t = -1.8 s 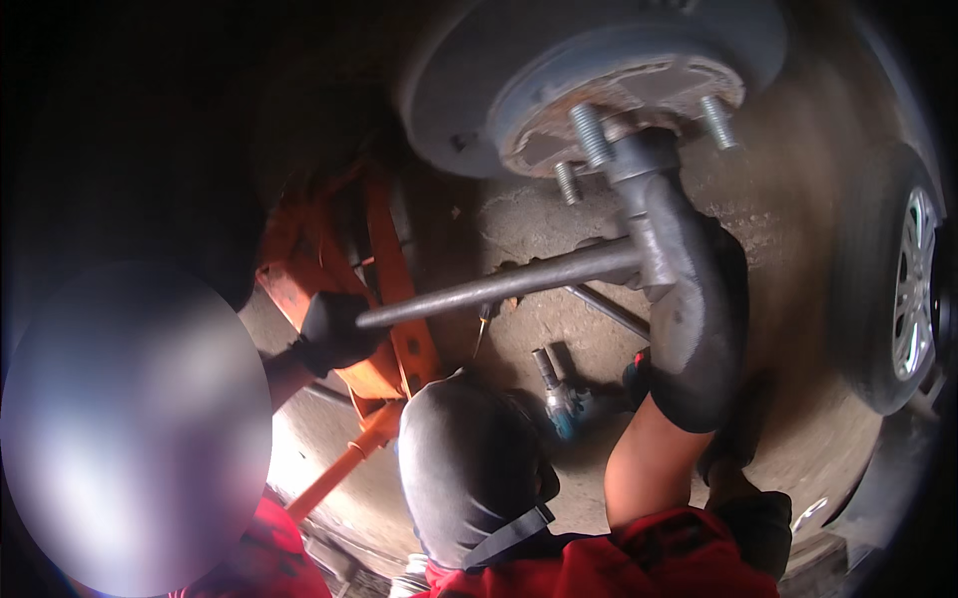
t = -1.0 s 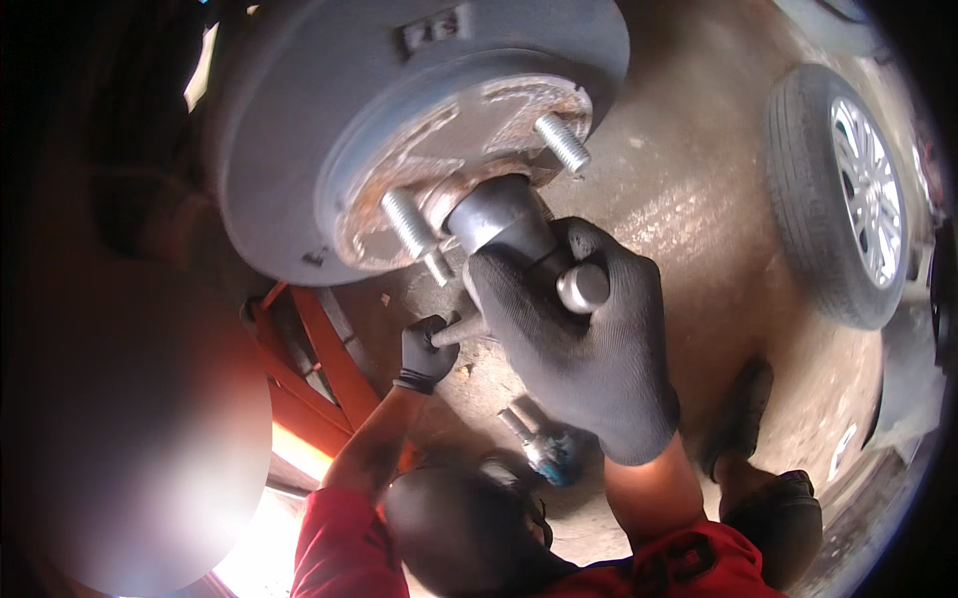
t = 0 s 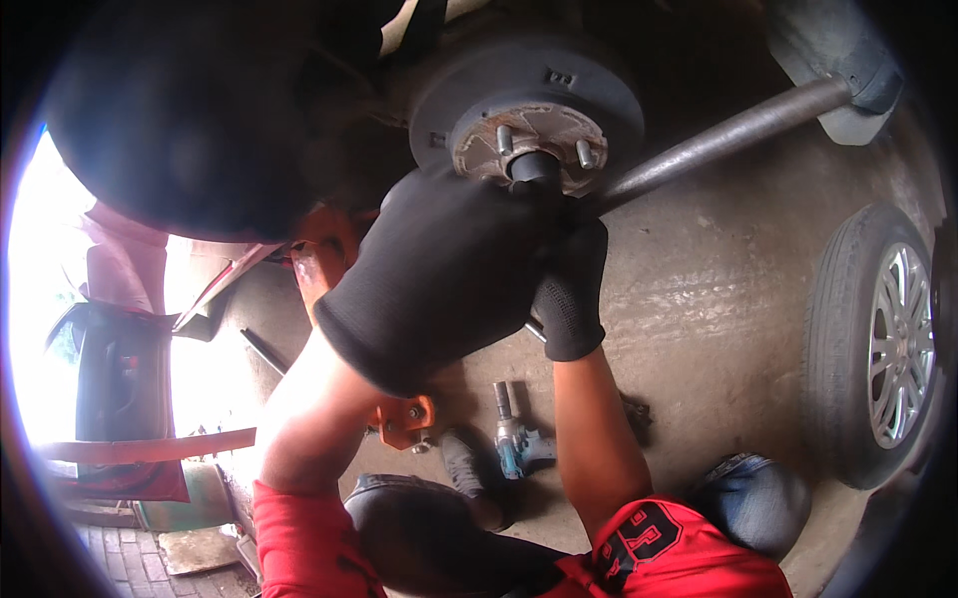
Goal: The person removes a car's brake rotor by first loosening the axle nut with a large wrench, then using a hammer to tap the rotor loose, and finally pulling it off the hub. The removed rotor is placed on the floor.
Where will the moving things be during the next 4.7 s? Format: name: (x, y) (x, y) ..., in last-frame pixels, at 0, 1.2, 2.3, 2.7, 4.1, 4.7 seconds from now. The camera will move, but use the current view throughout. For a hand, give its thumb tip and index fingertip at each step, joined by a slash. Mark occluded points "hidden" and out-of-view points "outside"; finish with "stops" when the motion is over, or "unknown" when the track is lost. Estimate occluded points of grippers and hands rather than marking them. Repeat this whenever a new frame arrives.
long steel sliding T-handle wrench: (644, 176) (582, 166) (489, 190) (442, 224) (568, 199) (559, 192)
large dark socket: (536, 172) hidden (539, 174) (500, 195) (555, 178) (585, 160)
left hand: (523, 263)/(529, 239) (678, 89)/(675, 78) (492, 84)/(454, 61) (298, 110)/(269, 88) (618, 234)/(640, 236) (690, 203)/(728, 212)
right hand: (517, 207)/(528, 208) (517, 174)/(533, 190) (542, 243)/(529, 276) (565, 232)/(575, 279) (298, 121)/(350, 102) (703, 128)/(710, 127)

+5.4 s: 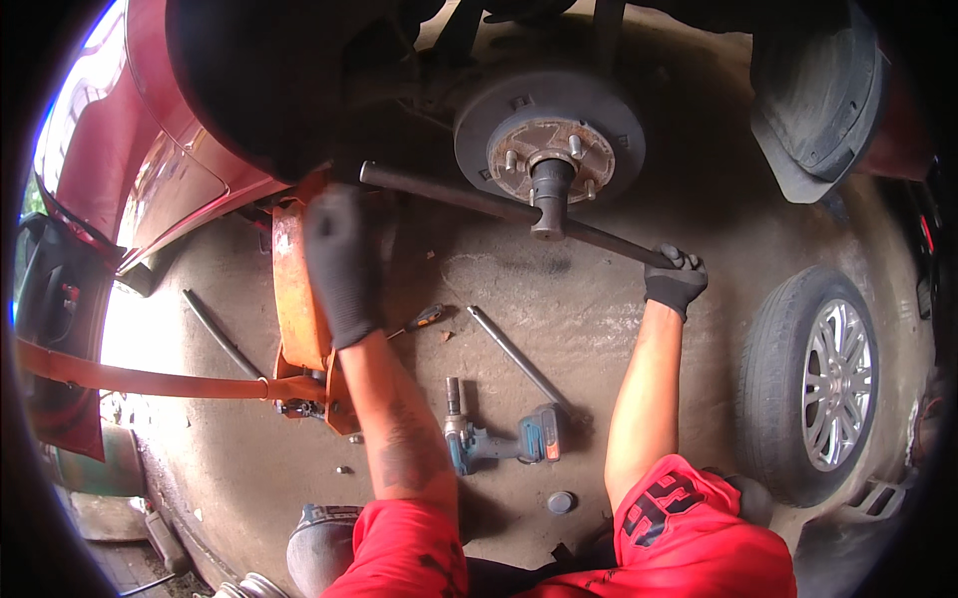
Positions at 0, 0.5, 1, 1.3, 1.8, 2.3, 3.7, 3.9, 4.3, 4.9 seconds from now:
long steel sliding T-handle wrench: (527, 217) (547, 212) (555, 212) (584, 214) (576, 220) (571, 225) (567, 207) (530, 216) (535, 215) (547, 219)
left hand: (393, 209)/(390, 201) (488, 94)/(447, 140) (474, 106)/(436, 139) (459, 192)/(437, 200) (597, 252)/(607, 247) (647, 252)/(644, 257) (490, 271)/(490, 235) (609, 267)/(609, 252) (471, 203)/(465, 196) (403, 78)/(407, 119)
right hand: (698, 251)/(697, 265) (687, 255)/(686, 270) (727, 248)/(719, 276) (787, 175)/(778, 213) outside/(407, 3) (351, 233)/(357, 235) (696, 64)/(693, 124) (382, 82)/(403, 120) (371, 97)/(376, 111) (709, 277)/(693, 272)

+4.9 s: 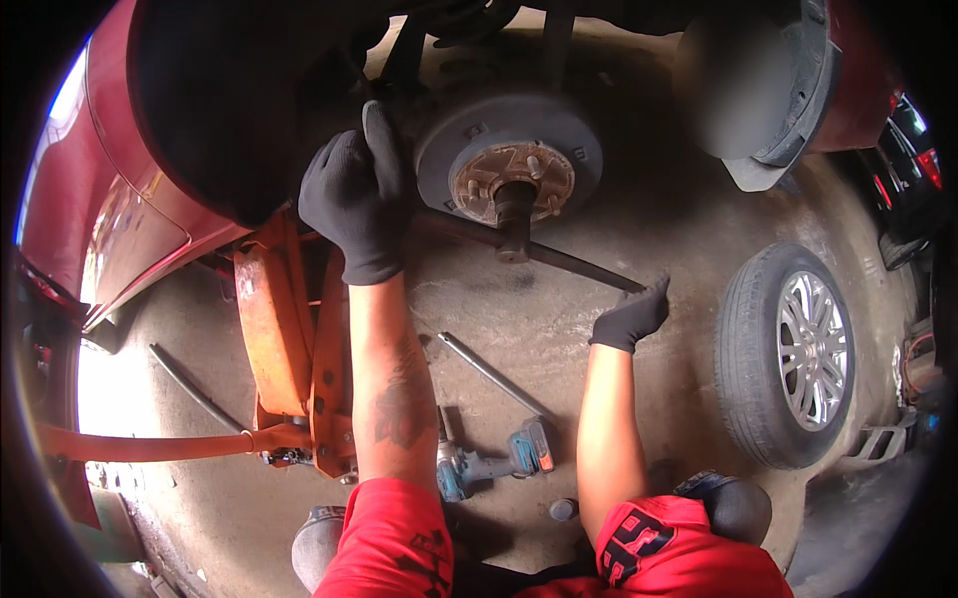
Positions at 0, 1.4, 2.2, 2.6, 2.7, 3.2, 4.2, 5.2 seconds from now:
long steel sliding T-handle wrench: (509, 242) (498, 235) (533, 260) (538, 247) (532, 244) (533, 236) (540, 243) (509, 241)
large dark socket: (515, 202) (513, 203) (505, 224) (512, 213) (506, 210) (522, 203) (507, 206) (513, 205)
left hand: (360, 116)/(365, 157) (362, 112)/(356, 159) (562, 264)/(571, 254) (448, 270)/(458, 265) (363, 259)/(371, 252) (356, 207)/(339, 225) (482, 249)/(492, 248) (306, 228)/(324, 219)
right hand: (669, 273)/(653, 271) (670, 249)/(660, 263) (312, 280)/(312, 279) (304, 276)/(315, 263) (287, 262)/(306, 241) (714, 223)/(692, 207) (325, 272)/(355, 239) (547, 204)/(517, 255)

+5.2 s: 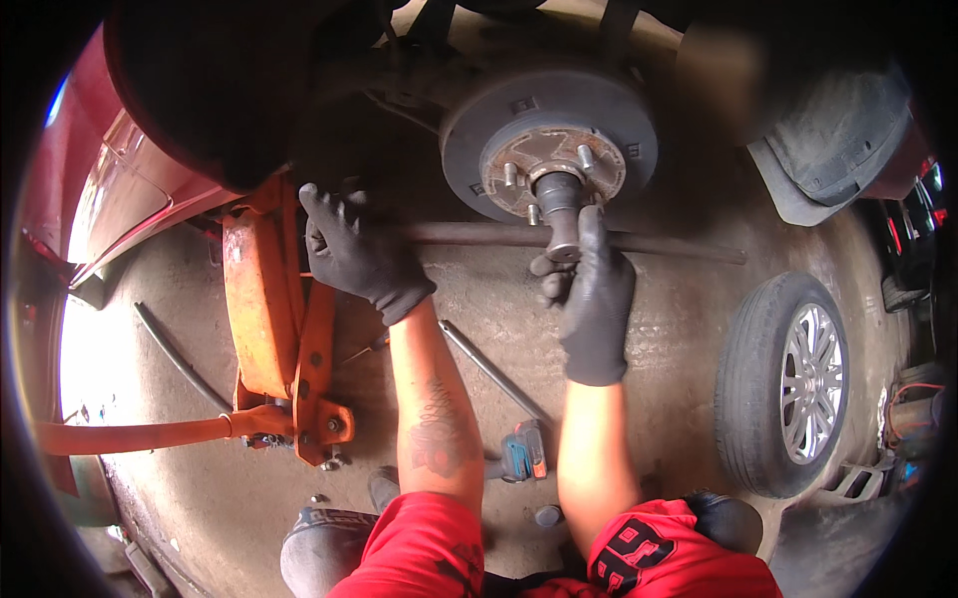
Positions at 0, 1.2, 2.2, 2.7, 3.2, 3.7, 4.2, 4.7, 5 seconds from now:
long steel sliding T-handle wrench: (554, 238) (565, 240) (648, 276) (591, 248) (590, 236) (575, 246) (560, 257) (575, 253) (540, 298)
large dark socket: (560, 196) (549, 194) (557, 238) (563, 219) (571, 191) (556, 194) (547, 196) (560, 198) (552, 221)
left hand: (310, 193)/(334, 184) (581, 269)/(603, 283) (576, 257)/(576, 266) (559, 175)/(533, 189) (544, 166)/(547, 167) (490, 218)/(498, 205) (521, 232)/(500, 225) (526, 215)/(559, 212) (552, 246)/(571, 247)
right hand: (600, 202)/(556, 253) (377, 92)/(399, 100) (790, 190)/(756, 184) (754, 225)/(735, 217) (764, 204)/(743, 192) (410, 87)/(434, 98) (695, 239)/(653, 249) (749, 191)/(709, 168) (392, 273)/(402, 267)

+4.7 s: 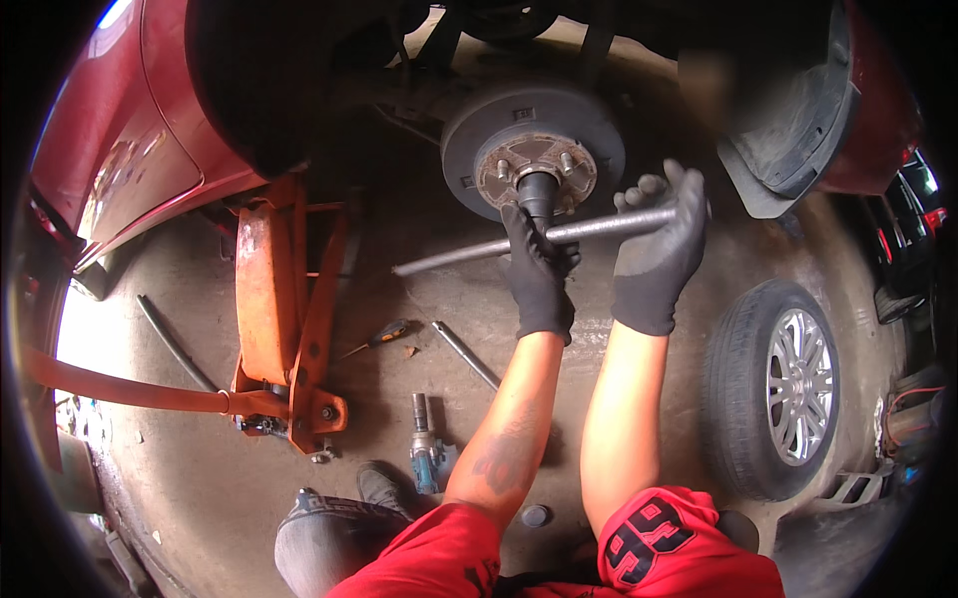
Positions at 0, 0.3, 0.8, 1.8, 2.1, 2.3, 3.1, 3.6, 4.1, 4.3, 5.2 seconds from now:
long steel sliding T-handle wrench: (546, 236) (515, 265) (609, 306) (628, 280) (623, 359) (595, 358) (582, 336) stops
large dark socket: (537, 196) (528, 210) (592, 280) (570, 306) (565, 349) (560, 387) (556, 206) (536, 192) (540, 195) stops
left hand: (509, 213)/(540, 215) (531, 240)/(548, 240) (588, 302)/(559, 288) (573, 329)/(566, 320) (573, 418)/(558, 409) (547, 404)/(550, 392) (483, 285)/(466, 265) (486, 204)/(455, 170) (484, 196)/(465, 155) (481, 197)/(462, 159) (504, 242)/(500, 247)
right hand: (696, 177)/(663, 164) (394, 238)/(403, 235) (690, 252)/(662, 245) (607, 261)/(596, 272) (628, 327)/(614, 330) (609, 332)/(602, 343) (542, 220)/(569, 191) (517, 199)/(553, 190) (563, 186)/(522, 218) (528, 207)/(567, 189) (527, 212)/(547, 182)

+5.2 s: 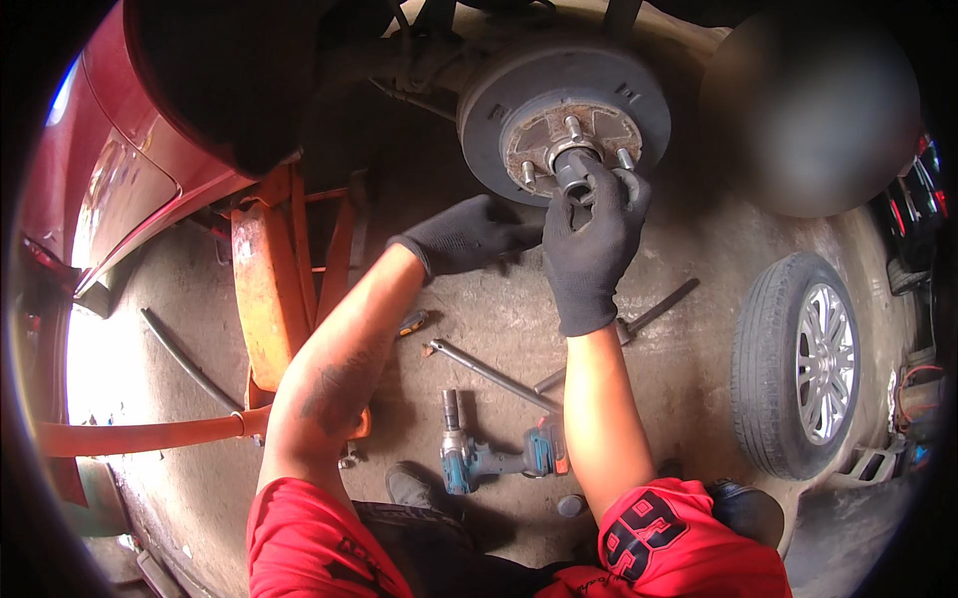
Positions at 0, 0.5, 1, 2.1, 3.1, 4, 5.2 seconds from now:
large dark socket: (578, 172) (573, 172) (573, 173) (572, 171) (572, 172) (520, 271) (536, 375)
left hand: (533, 227)/(526, 232) (572, 215)/(554, 208) (552, 194)/(542, 144) (538, 178)/(534, 142) (534, 179)/(525, 141) (536, 192)/(566, 161) (561, 208)/(569, 161)
right hand: (559, 192)/(583, 158) (587, 196)/(575, 222) (570, 201)/(590, 170) (588, 173)/(589, 178) (598, 176)/(546, 198) (526, 249)/(519, 260) (552, 249)/(558, 244)

